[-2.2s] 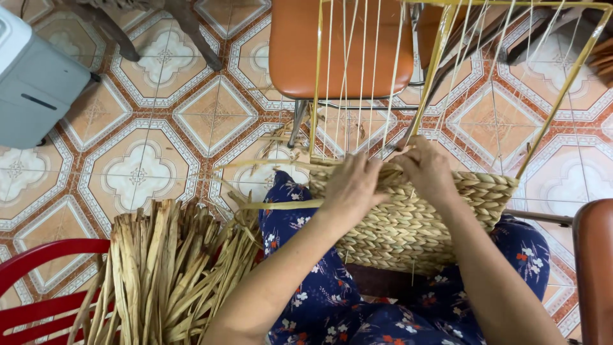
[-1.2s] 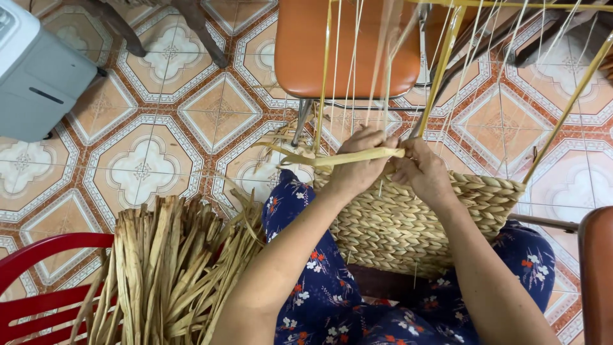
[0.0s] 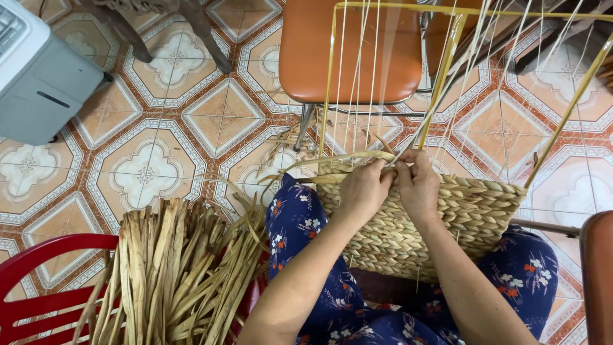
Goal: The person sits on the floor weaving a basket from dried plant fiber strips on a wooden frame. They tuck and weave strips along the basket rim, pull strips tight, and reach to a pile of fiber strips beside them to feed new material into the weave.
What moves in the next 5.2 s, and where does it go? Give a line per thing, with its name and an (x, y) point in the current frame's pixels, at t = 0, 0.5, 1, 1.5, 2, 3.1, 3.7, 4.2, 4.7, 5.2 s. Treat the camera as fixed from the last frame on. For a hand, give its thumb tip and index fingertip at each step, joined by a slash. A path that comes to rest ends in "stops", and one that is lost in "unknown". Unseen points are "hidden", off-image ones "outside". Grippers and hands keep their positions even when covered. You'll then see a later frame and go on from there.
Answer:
dried fiber weaving strip: (340, 158) (316, 174) (310, 175) (295, 151) (339, 115) (296, 193) (339, 151) (353, 127) (373, 76) (277, 211)
left hand: (390, 167)/(383, 165) (380, 170)/(380, 157) (369, 177)/(372, 163) (374, 161)/(362, 157) (365, 125)/(377, 138) (356, 180)/(352, 172) (320, 153)/(316, 140) (367, 140)/(365, 140) (355, 162)/(343, 127) (352, 184)/(351, 170)
right hand: (399, 162)/(402, 156) (393, 167)/(387, 164) (397, 158)/(401, 151) (382, 162)/(386, 157) (385, 157)/(386, 152) (375, 174)/(375, 164) (370, 169)/(373, 166) (376, 160)/(379, 159) (372, 164)/(370, 163) (370, 165)/(374, 154)

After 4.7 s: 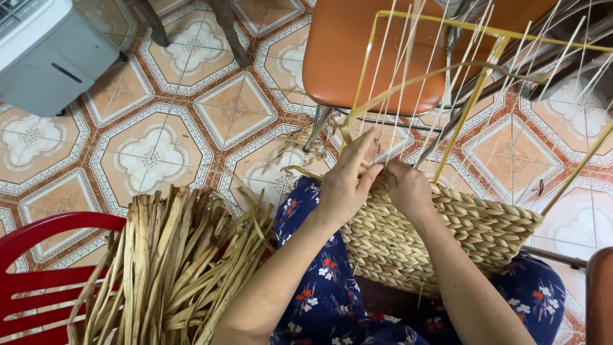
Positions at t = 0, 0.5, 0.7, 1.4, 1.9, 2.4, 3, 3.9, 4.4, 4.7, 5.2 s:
dried fiber weaving strip: (402, 86) (289, 208) (284, 210) (316, 147) (307, 157) (346, 182) (265, 204) (376, 189) (342, 174) (296, 182) (285, 173)
left hand: (379, 168)/(371, 132) (368, 190)/(369, 176) (367, 185)/(368, 162) (375, 156)/(382, 149) (343, 160)/(349, 121) (333, 178)/(334, 168) (356, 169)/(348, 161) (364, 168)/(371, 148) (331, 161)/(329, 156) (345, 177)/(357, 157) (357, 170)/(347, 167)
right hand: (389, 174)/(387, 172) (388, 173)/(393, 163) (389, 173)/(387, 164) (386, 170)/(387, 167) (374, 179)/(375, 178) (374, 175)/(382, 170) (367, 174)/(368, 165) (373, 161)/(370, 156) (366, 164)/(369, 159) (370, 158)/(375, 152) (363, 162)/(365, 157)

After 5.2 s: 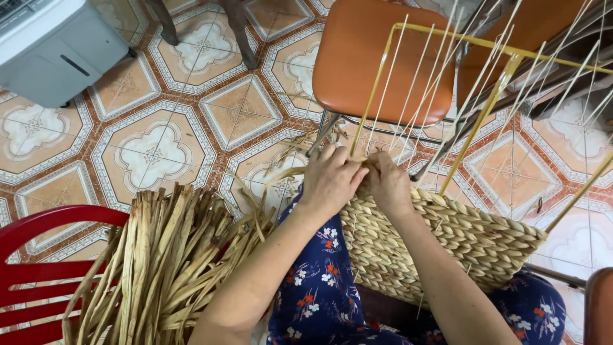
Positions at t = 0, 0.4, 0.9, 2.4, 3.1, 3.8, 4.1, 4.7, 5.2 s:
woven basket panel on yellow frame: (433, 232) (432, 231) (435, 230) (432, 232) (419, 236) (427, 242) (432, 240) (434, 240) (437, 246)
dried fiber weaving strip: (292, 172) (368, 103) (349, 168) (337, 113) (356, 128) (368, 134) (367, 130) (320, 148) (324, 156)
left hand: (365, 173)/(356, 170) (369, 160)/(360, 165) (348, 170)/(344, 160) (351, 149)/(360, 150) (330, 158)/(336, 160) (341, 163)/(348, 160) (342, 154)/(346, 160) (323, 152)/(331, 155) (315, 145)/(321, 147)
right hand: (371, 166)/(373, 161) (376, 167)/(379, 161) (364, 170)/(366, 163) (358, 157)/(361, 159) (553, 235)/(562, 230) (538, 244)/(523, 245) (545, 245)/(531, 241) (548, 243)/(534, 239) (454, 182)/(452, 171)

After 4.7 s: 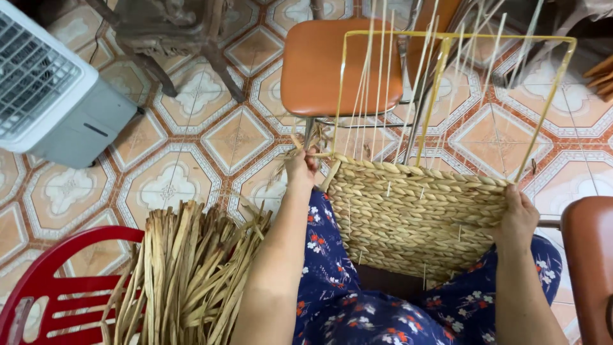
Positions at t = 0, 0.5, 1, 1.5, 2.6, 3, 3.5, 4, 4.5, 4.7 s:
woven basket panel on yellow frame: (414, 207) (403, 202) (400, 203) (405, 204) (405, 205) (397, 201) (404, 207) (404, 207) stops
dried fiber weaving strip: (299, 146) (293, 145) (284, 134) (299, 121) (366, 141) (341, 191) (344, 195) (372, 162) (387, 150) (381, 154)
left hand: (303, 149)/(310, 151) (283, 137)/(291, 139) (338, 194)/(319, 177) (324, 159)/(328, 163) (322, 153)/(331, 153) (328, 161)/(332, 153) (331, 157)/(335, 151) (338, 155)/(338, 152) stops
right hand: (512, 187)/(501, 186) (403, 143)/(398, 134) (313, 153)/(317, 148) (314, 146)/(325, 147) (353, 152)/(356, 149) (337, 193)/(336, 183) (336, 171)/(343, 168) (358, 147)/(351, 145) (350, 155)/(342, 151) (356, 153)/(359, 138)

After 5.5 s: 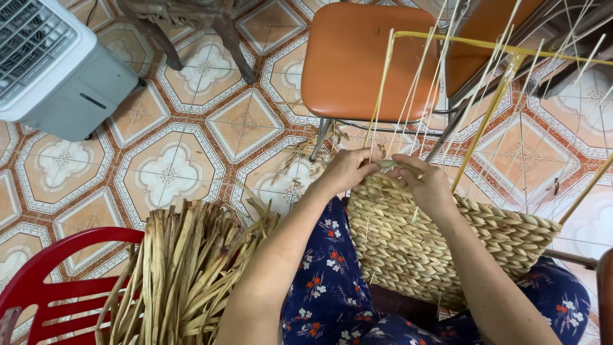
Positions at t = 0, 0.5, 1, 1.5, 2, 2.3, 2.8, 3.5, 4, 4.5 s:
woven basket panel on yellow frame: (443, 232) (443, 231) (446, 230) (444, 231) (444, 231) (444, 229) (443, 230) (441, 227) (438, 224) (448, 219)
dried fiber weaving strip: (397, 174) (401, 182) (401, 188) (389, 188) (401, 162) (417, 156) (411, 189) (436, 200) (440, 196) (440, 196)
left hand: (379, 168)/(373, 170) (376, 165)/(375, 168) (381, 163)/(385, 164) (382, 164)/(380, 159) (384, 168)/(384, 167) (383, 169)/(382, 169) (388, 170)/(393, 171) (348, 146)/(350, 142) (359, 165)/(366, 166) (240, 201)/(239, 197)
right hand: (402, 172)/(397, 158) (382, 186)/(379, 180) (412, 185)/(419, 182) (396, 202)/(407, 196) (399, 179)/(393, 169) (394, 163)/(402, 141) (420, 183)/(418, 167) (432, 198)/(434, 201) (445, 201)/(449, 210) (498, 220)/(494, 233)

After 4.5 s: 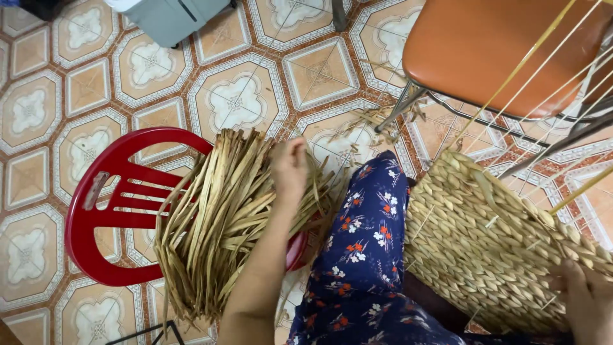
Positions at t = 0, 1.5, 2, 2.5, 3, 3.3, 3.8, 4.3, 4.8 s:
woven basket panel on yellow frame: (512, 240) (499, 242) (499, 242) (499, 242) (497, 245) (498, 246) (498, 249) stops
long dried fiber strips: hidden hidden hidden hidden (575, 303) (582, 297) (562, 264) (569, 275) (569, 279)
left hand: (305, 145)/(306, 140) (304, 218)/(314, 191) (315, 216)/(328, 192) (369, 162)/(373, 155) (469, 165)/(468, 160) (461, 175)/(460, 169) (476, 162)/(478, 154) (474, 170)/(477, 163) (481, 170)/(479, 170)

